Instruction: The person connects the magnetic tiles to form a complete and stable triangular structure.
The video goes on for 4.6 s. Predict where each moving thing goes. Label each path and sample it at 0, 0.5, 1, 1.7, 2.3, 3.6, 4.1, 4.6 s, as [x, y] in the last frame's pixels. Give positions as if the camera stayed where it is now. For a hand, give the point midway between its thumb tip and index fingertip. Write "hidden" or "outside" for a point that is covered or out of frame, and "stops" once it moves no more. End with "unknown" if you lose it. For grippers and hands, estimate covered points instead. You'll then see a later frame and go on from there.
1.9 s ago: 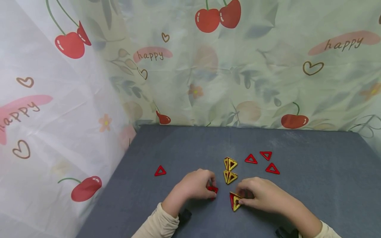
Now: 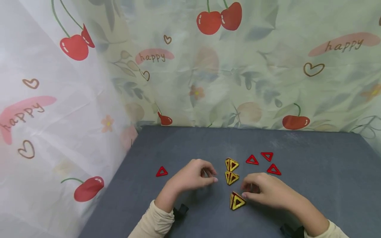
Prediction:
red triangular magnetic tile: [162, 173] [162, 173] [161, 172] [169, 172] [177, 166] [217, 156] [223, 154] [225, 154]
red triangular magnetic tile: [252, 160] [252, 160] [251, 160] [250, 158] [248, 158] [238, 156] [238, 155] [235, 155]
left hand: [216, 177] [181, 157] [165, 167] [168, 168] [176, 162] [213, 153] [218, 151] [221, 150]
right hand: [240, 191] [249, 167] [249, 162] [250, 159] [247, 158] [238, 156] stops

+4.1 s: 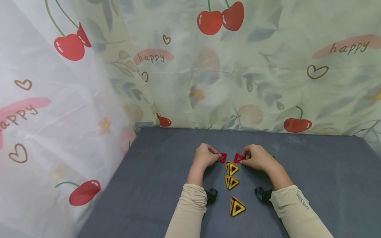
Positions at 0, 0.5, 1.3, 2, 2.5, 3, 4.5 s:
red triangular magnetic tile: [238, 158] [236, 158] [230, 157] stops
red triangular magnetic tile: hidden [272, 158] [272, 158] [269, 159] [266, 158] [254, 156] [237, 154]
left hand: [218, 154] [221, 153] [222, 151] [222, 151] [222, 151] [224, 152] [227, 154]
right hand: [239, 159] [237, 158] [234, 156] [267, 156] [264, 158] [252, 156] [238, 153]

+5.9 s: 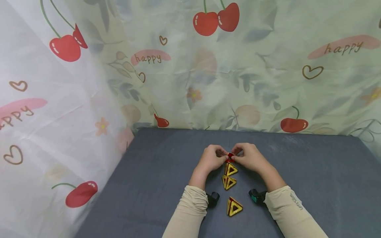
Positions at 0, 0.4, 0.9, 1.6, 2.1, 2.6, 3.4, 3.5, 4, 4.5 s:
red triangular magnetic tile: [232, 156] [231, 156] [231, 156] [229, 154] [226, 154] stops
red triangular magnetic tile: [272, 175] [272, 175] [272, 175] [272, 175] [272, 175] [263, 168] [236, 161] [237, 161] [236, 160] [232, 159]
right hand: [230, 154] [229, 155] [231, 154] [249, 160] [267, 171] [258, 168] [233, 158] [234, 159] [236, 160] [233, 158]

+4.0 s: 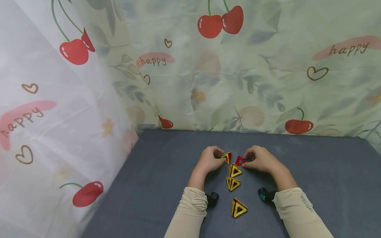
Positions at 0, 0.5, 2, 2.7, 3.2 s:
red triangular magnetic tile: [240, 161] [235, 160] [233, 157] [232, 158] [230, 157]
right hand: [240, 161] [237, 160] [232, 154] [229, 155] [228, 155]

